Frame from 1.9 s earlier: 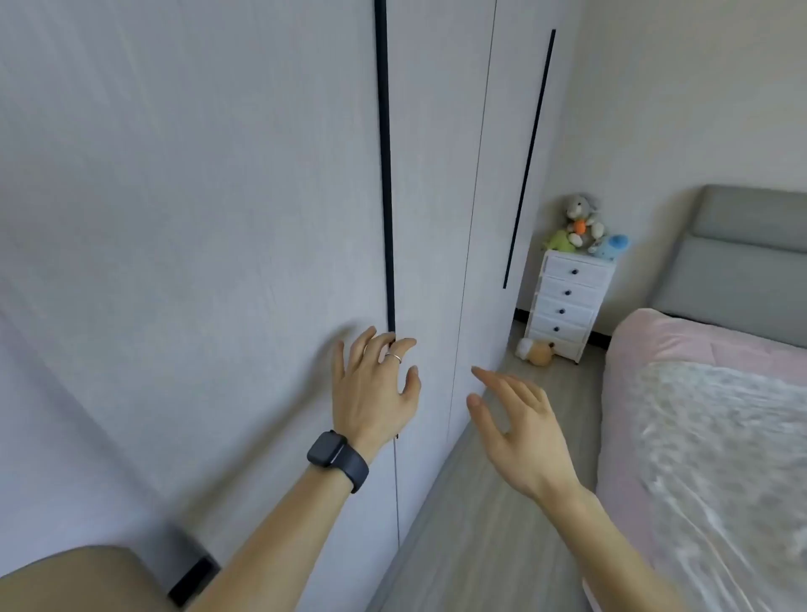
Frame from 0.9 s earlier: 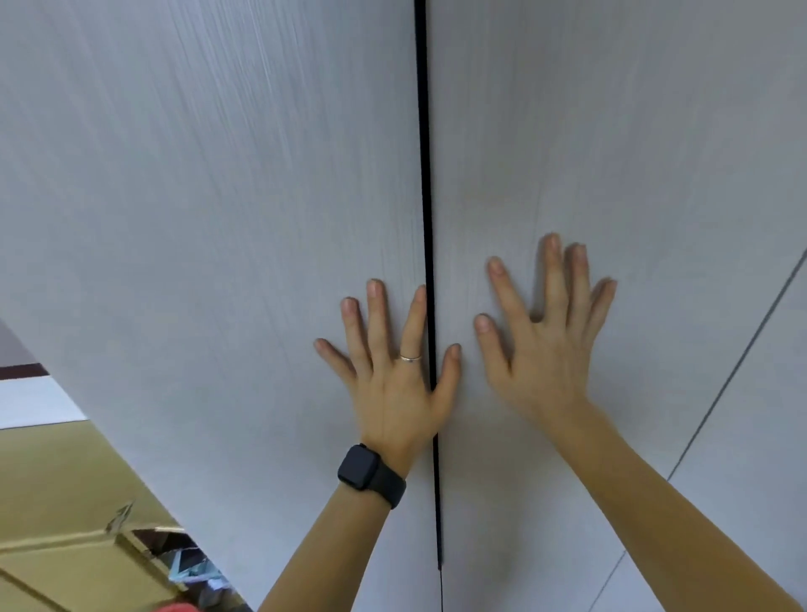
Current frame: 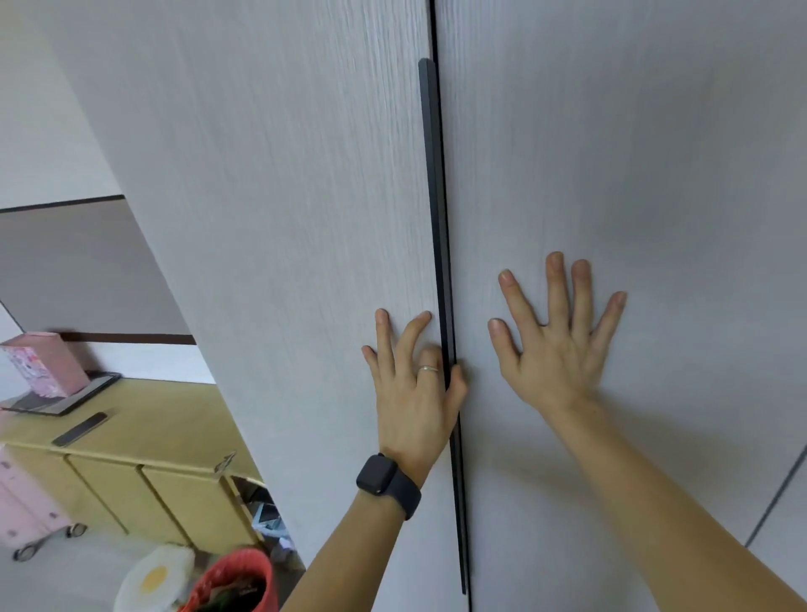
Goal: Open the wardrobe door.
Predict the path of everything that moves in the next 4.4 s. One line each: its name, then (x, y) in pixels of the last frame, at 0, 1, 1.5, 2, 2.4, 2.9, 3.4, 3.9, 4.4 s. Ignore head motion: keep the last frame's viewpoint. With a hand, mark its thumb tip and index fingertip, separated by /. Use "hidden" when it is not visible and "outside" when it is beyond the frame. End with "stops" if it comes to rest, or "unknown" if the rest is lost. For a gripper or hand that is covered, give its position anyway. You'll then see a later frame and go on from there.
grey wardrobe door with long black handle: (290, 271) (216, 470) (52, 492) outside outside stops
plain grey wardrobe door: (630, 278) (630, 278) (630, 278) (630, 278) (630, 278) (630, 278) (630, 278) (618, 326) (670, 523)
left hand: (452, 363)/(436, 369) outside/(183, 590) outside outside outside (378, 563)/(361, 498) (477, 381)/(455, 328) (468, 409)/(453, 374) outside/(571, 579)
right hand: (498, 316)/(513, 269) outside/(253, 571) outside outside outside (444, 565)/(444, 500) (534, 364)/(579, 303) (536, 402)/(586, 342) outside

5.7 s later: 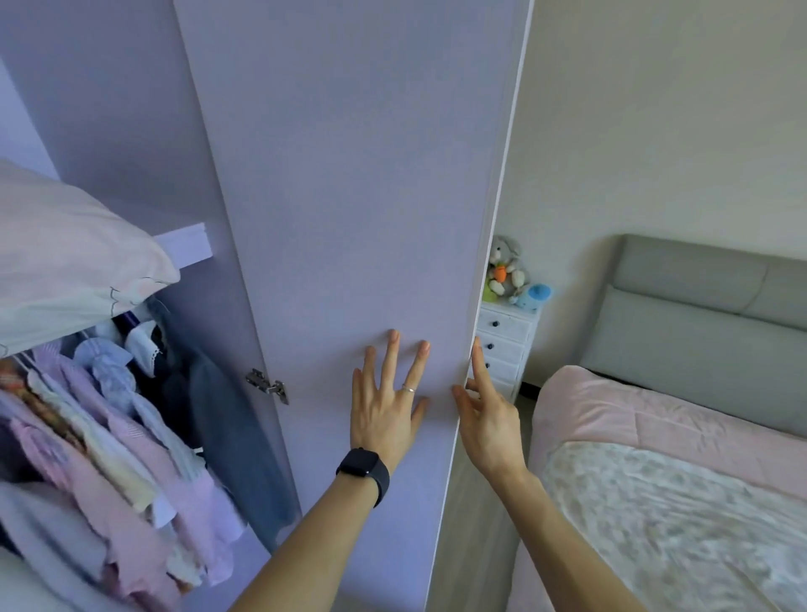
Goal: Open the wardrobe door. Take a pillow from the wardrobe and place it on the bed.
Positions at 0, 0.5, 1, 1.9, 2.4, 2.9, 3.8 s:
plain grey wardrobe door: (366, 265) (362, 308) (362, 308) (362, 308) (362, 308) (362, 308) hidden
pale pink pillow with strawberry patch: (69, 259) (69, 259) (69, 259) (69, 259) outside outside outside
left hand: (424, 402)/(417, 346) (340, 457)/(341, 418) (67, 555)/(38, 513) outside outside outside unknown
right hand: (458, 389)/(477, 339) (419, 457)/(412, 419) (211, 502)/(193, 474) outside outside outside outside

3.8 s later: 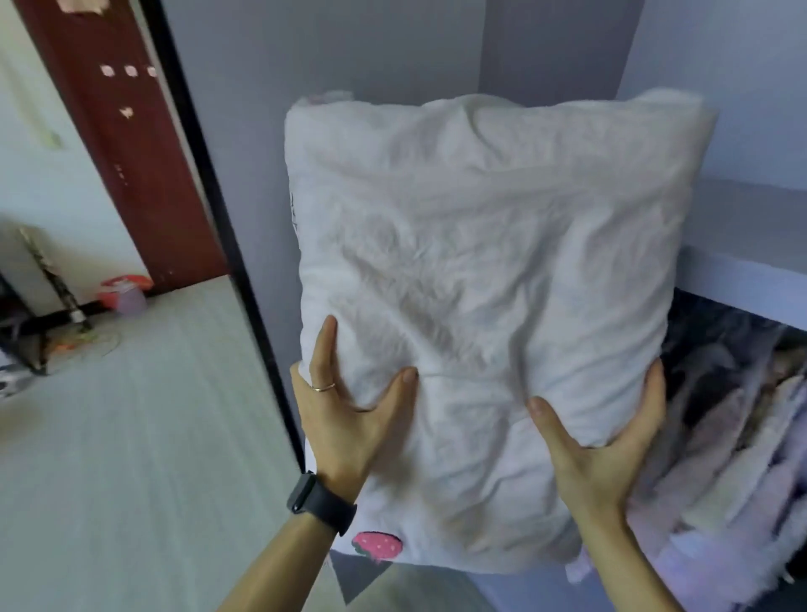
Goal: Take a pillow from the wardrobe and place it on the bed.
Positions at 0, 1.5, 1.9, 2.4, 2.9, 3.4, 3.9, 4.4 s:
pale pink pillow with strawberry patch: (479, 334) outside outside outside outside hidden hidden hidden
left hand: (412, 377)/(332, 316) outside outside outside unknown
right hand: (534, 406)/(643, 360) outside outside outside outside unknown

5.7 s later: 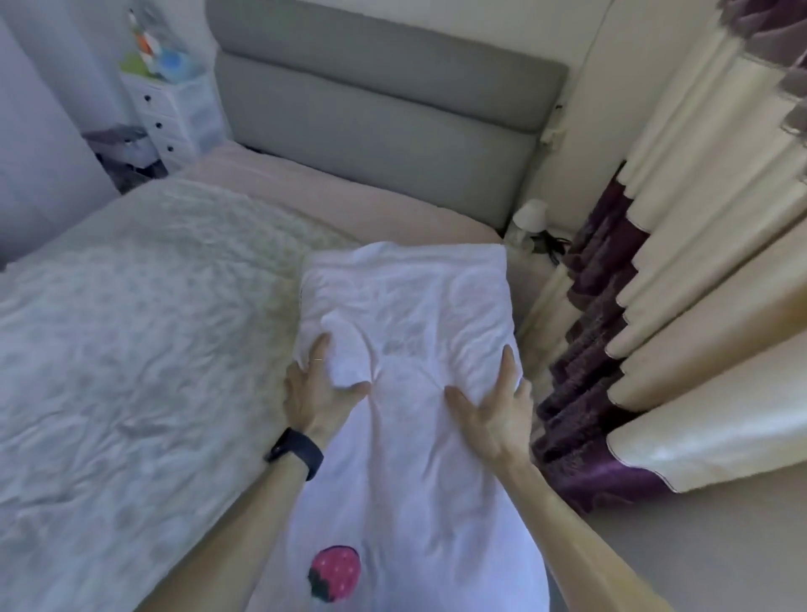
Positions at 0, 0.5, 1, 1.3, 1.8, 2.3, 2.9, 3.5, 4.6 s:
pale pink pillow with strawberry patch: (410, 423) (445, 317) (458, 238) (462, 206) (445, 200) (432, 209) (428, 201) (414, 204) (414, 200)
left hand: (368, 380)/(321, 333) (407, 293)/(365, 273) (429, 227)/(393, 218) (434, 198)/(403, 196) (426, 204)/(400, 209) (418, 210)/(396, 215) (411, 200)/(393, 197) (401, 208)/(380, 214) (446, 232)/(429, 233)
right hand: (450, 387)/(510, 348) (462, 282)/(492, 255) (468, 215)/(487, 196) (468, 184)/(482, 166) (446, 185)/(446, 168) (431, 195)/(427, 181) (428, 190)/(424, 174) (419, 190)/(421, 179) (455, 206)/(450, 204)

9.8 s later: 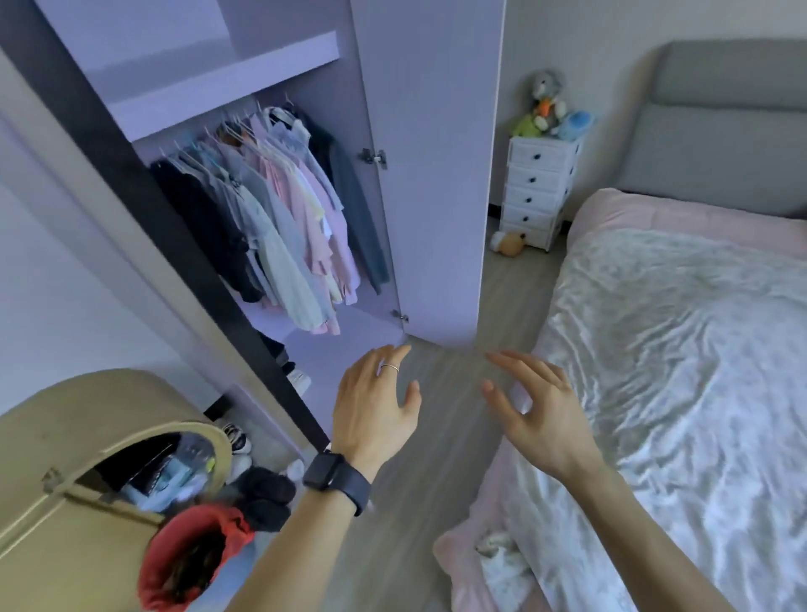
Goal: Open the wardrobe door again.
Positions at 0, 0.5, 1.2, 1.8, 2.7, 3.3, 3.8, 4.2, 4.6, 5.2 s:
grey wardrobe door with long black handle: hidden hidden hidden (452, 52) (452, 52) outside outside (450, 0) (459, 18) (451, 31)
left hand: (412, 380)/(401, 346) (455, 292)/(456, 270) (544, 185)/(545, 171) (552, 108)/(548, 99) (449, 47)/(439, 34) (445, 29)/(439, 21) (451, 33)/(451, 33) (483, 29)/(474, 26) (501, 36)/(501, 24) (517, 40)/(522, 21)
right hand: (488, 387)/(490, 361) (498, 303)/(508, 286) (577, 186)/(584, 178) (573, 111)/(576, 107) (468, 48)/(464, 36) (449, 27)/(449, 1) (452, 29)/(452, 2) (481, 28)/(475, 9) (498, 50)/(487, 37) (504, 64)/(502, 38)

